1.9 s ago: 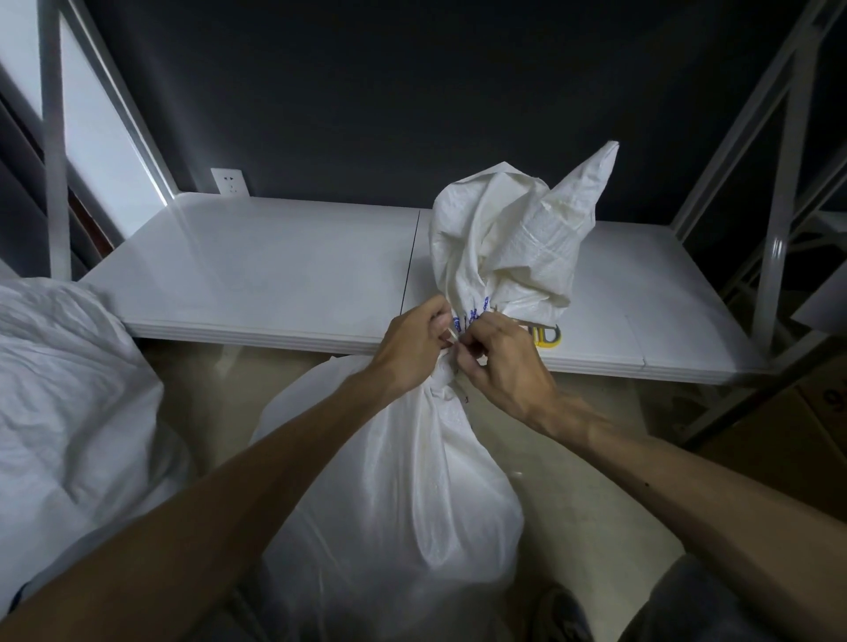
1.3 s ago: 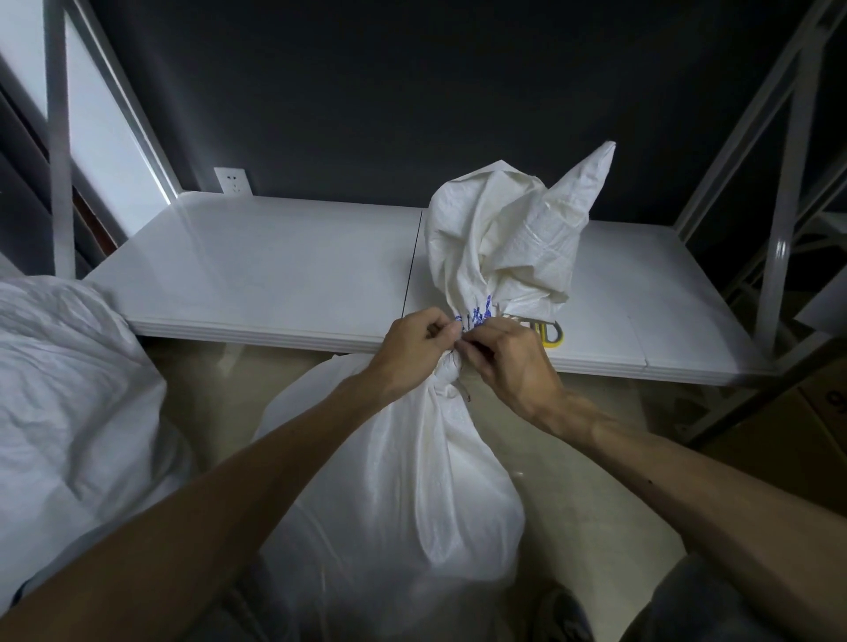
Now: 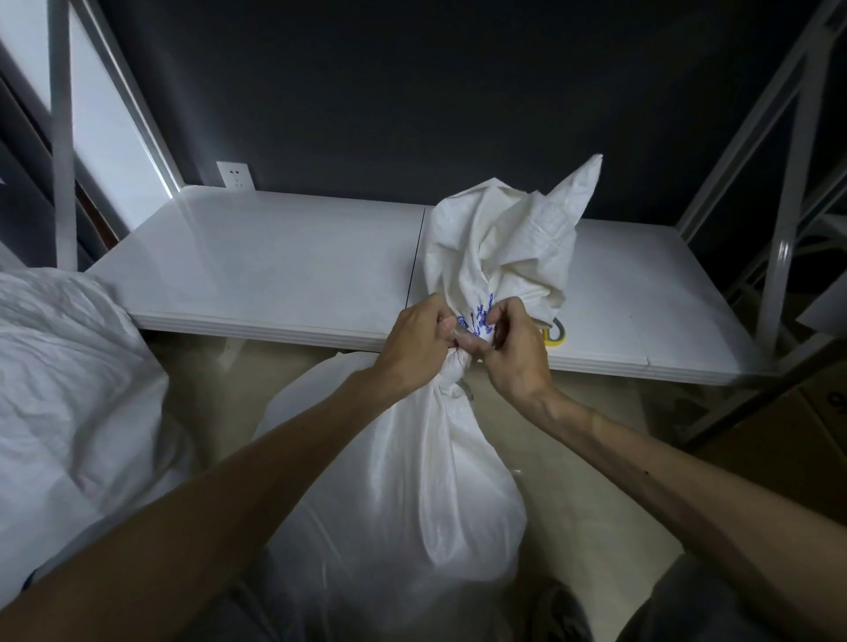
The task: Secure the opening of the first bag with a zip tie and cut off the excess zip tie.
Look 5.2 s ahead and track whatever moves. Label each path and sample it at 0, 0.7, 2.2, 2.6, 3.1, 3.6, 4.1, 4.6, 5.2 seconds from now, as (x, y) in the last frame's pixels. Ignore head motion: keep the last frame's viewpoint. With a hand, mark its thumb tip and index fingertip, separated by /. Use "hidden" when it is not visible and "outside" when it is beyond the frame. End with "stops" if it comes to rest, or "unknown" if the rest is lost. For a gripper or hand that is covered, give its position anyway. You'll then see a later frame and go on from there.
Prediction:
white woven sack, mostly plain: (420, 450) (421, 450) (424, 445) (424, 445) (419, 448) (420, 441) (419, 441) (423, 453) (425, 469)
thin white zip tie: (461, 344) (459, 342) (461, 333) (463, 337) (458, 341) (458, 324) (459, 326) (467, 356) (474, 376)
left hand: (444, 315)/(445, 327) (445, 313)/(446, 325) (453, 319)/(452, 326) (460, 322)/(451, 341) (447, 318)/(450, 338) (445, 303)/(448, 326) (444, 314)/(439, 334) (455, 333)/(451, 349) (465, 352)/(461, 366)
right hand: (457, 335)/(491, 328) (464, 344)/(471, 337) (469, 340)/(479, 319) (456, 332)/(476, 322) (461, 340)/(475, 332) (469, 324)/(509, 298) (462, 329)/(458, 328) (470, 345)/(469, 346) (482, 383)/(483, 378)

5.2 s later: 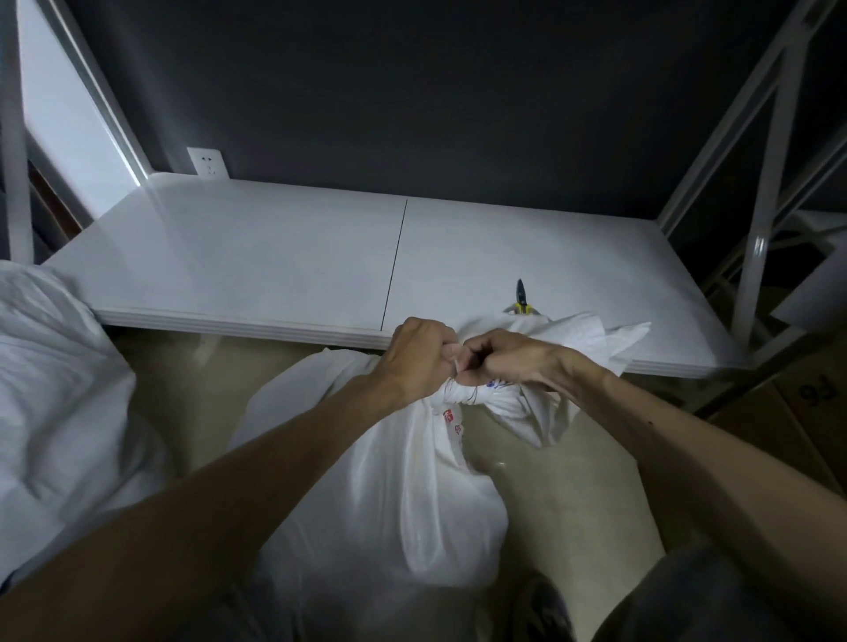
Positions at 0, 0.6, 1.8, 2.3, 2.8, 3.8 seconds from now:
white woven sack, mostly plain: (404, 470) (406, 471) (408, 472) (410, 471) (414, 468) (432, 423)
yellow-handled scissors: (523, 304) (523, 304) (523, 304) (523, 304) (523, 304) (542, 278)
thin white zip tie: (457, 371) (457, 372) (468, 374) stops
left hand: (445, 348)/(441, 364) (464, 345)/(460, 363) (472, 376)/(466, 368) (481, 406)/(468, 367) (491, 399)/(476, 399) (492, 364)/(488, 355)
right hand: (463, 380)/(463, 376) (468, 389)/(462, 380) (482, 362)/(466, 362) (481, 354)/(474, 353) (512, 345)/(515, 348) (520, 313)/(540, 322)

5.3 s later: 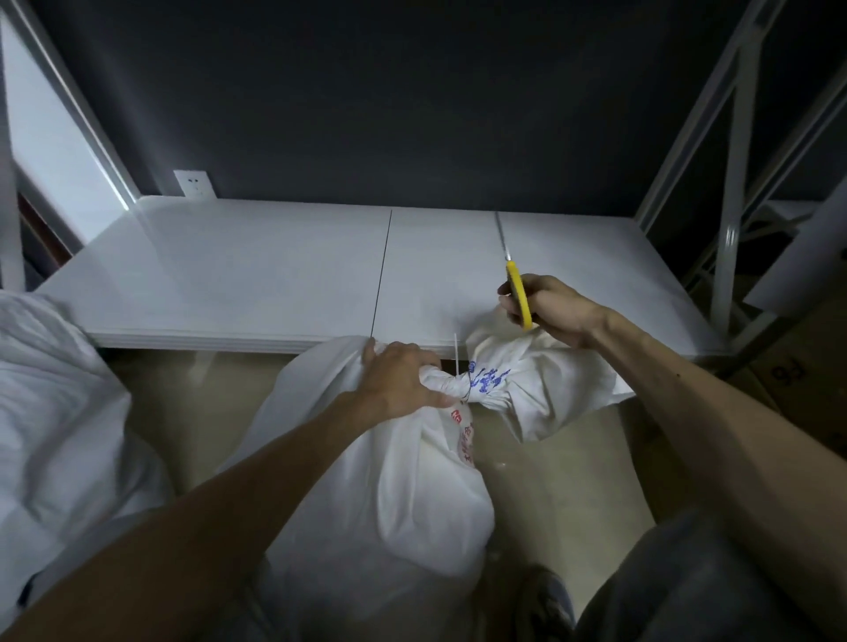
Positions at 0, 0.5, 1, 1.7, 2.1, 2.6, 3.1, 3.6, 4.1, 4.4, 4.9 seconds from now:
white woven sack, mostly plain: (386, 470) (379, 472) (380, 473) (380, 473) (381, 474) (381, 473) (382, 472) (382, 472) (388, 463) (395, 448) (407, 426)
yellow-handled scissors: (513, 275) (509, 347) (511, 376) (503, 380) (504, 379) (504, 378) (503, 376) (505, 374) (502, 305) (493, 295) (489, 304)
left hand: (456, 401)/(439, 371) (446, 400)/(424, 366) (442, 404)/(408, 350) (444, 403)/(407, 352) (444, 401)/(407, 352) (444, 401)/(407, 353) (444, 400)/(407, 353) (445, 400)/(408, 353) (458, 385)/(430, 353) (467, 389)/(448, 359) (462, 376)/(455, 349)
right hand: (503, 305)/(501, 302) (492, 355)/(514, 370) (490, 388)/(525, 396) (484, 390)/(517, 400) (487, 395)/(521, 396) (486, 398)/(524, 397) (485, 397)/(524, 398) (489, 399)/(527, 394) (494, 305)/(500, 330) (491, 304)/(505, 321) (486, 308)/(497, 324)

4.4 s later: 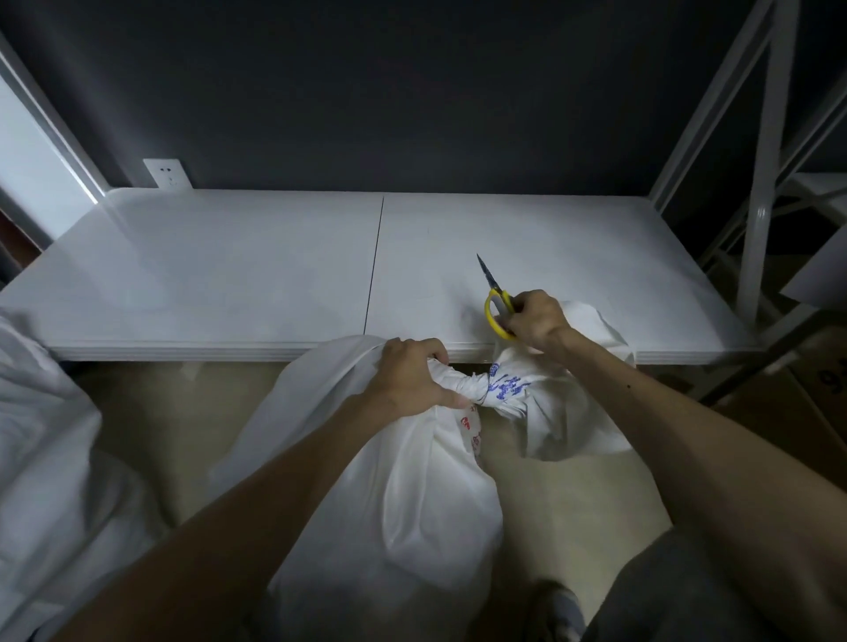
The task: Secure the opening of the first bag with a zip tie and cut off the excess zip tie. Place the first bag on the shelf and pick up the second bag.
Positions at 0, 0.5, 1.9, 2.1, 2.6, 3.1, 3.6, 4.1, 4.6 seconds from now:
white woven sack, mostly plain: (390, 477) (406, 430) (379, 535) (352, 593) outside (113, 535) outside outside outside
left hand: (471, 406)/(448, 371) (464, 388)/(456, 355) (449, 428)/(433, 412) (422, 441)/(411, 431) (288, 299)/(215, 331) (51, 80)/(0, 116) outside outside outside
right hand: (496, 304)/(512, 323) (490, 306)/(502, 324) (488, 326)/(503, 355) (452, 305)/(486, 341) (327, 221)/(379, 219) (103, 354)/(123, 293) outside outside outside

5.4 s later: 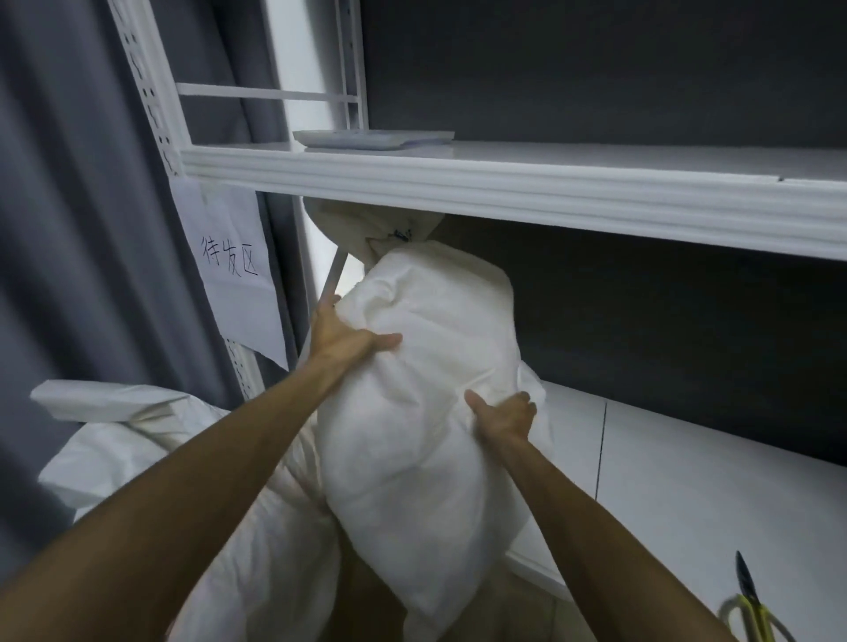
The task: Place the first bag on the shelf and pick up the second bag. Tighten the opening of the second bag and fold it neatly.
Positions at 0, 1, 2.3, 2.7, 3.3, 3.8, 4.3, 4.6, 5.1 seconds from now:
white woven sack, mostly plain: (423, 410) (398, 367) (390, 346) (380, 348) stops
white woven sack with red print: (245, 529) (245, 529) (245, 529) (245, 529) (204, 614) (221, 627) outside outside outside
left hand: (401, 336)/(345, 289) (344, 307)/(329, 289) (364, 405)/(336, 368) (302, 466)/(288, 446) (194, 558)/(189, 553) (221, 559)/(232, 580) (337, 620)/(351, 609) outside outside
right hand: (466, 392)/(525, 395) (416, 381)/(473, 367) (412, 429)/(443, 402) (390, 447)/(408, 435) (255, 519)/(290, 495) (246, 536)/(273, 541) (347, 600)/(383, 577) outside/(486, 625) outside

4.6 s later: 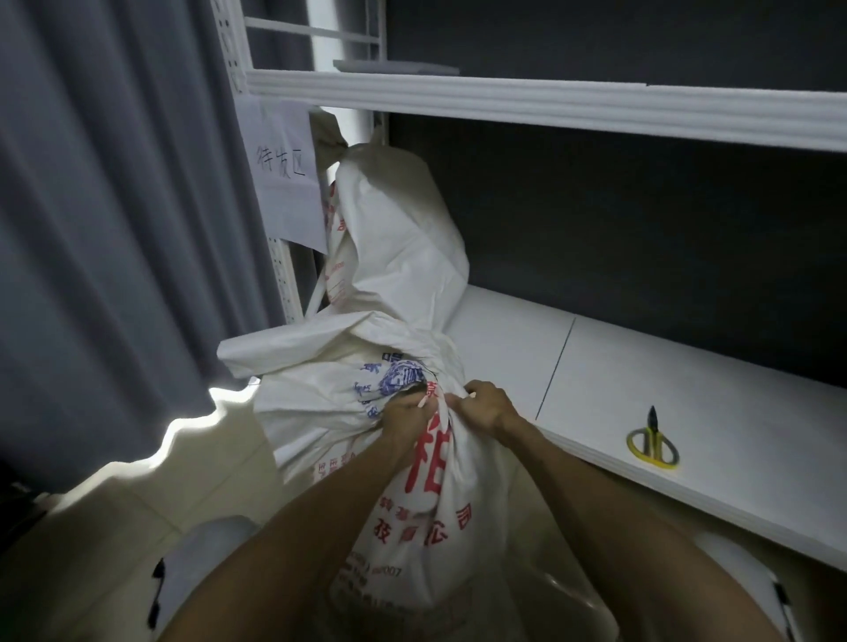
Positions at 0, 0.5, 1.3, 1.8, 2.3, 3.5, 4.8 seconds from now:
white woven sack with red print: (417, 483) (523, 523) (554, 549) (556, 510) (556, 470) (548, 509) (547, 519)
left hand: (437, 404)/(444, 401) (577, 444)/(585, 443) (616, 458)/(619, 482) (592, 430)/(572, 410) (554, 401)/(539, 392) (639, 411)/(650, 395) (626, 393)/(639, 403)
right hand: (446, 392)/(459, 396) (595, 429)/(597, 455) (655, 461)/(653, 473) (669, 424)/(675, 436) (721, 420)/(705, 440) (659, 422)/(660, 416) (654, 416)/(644, 433)

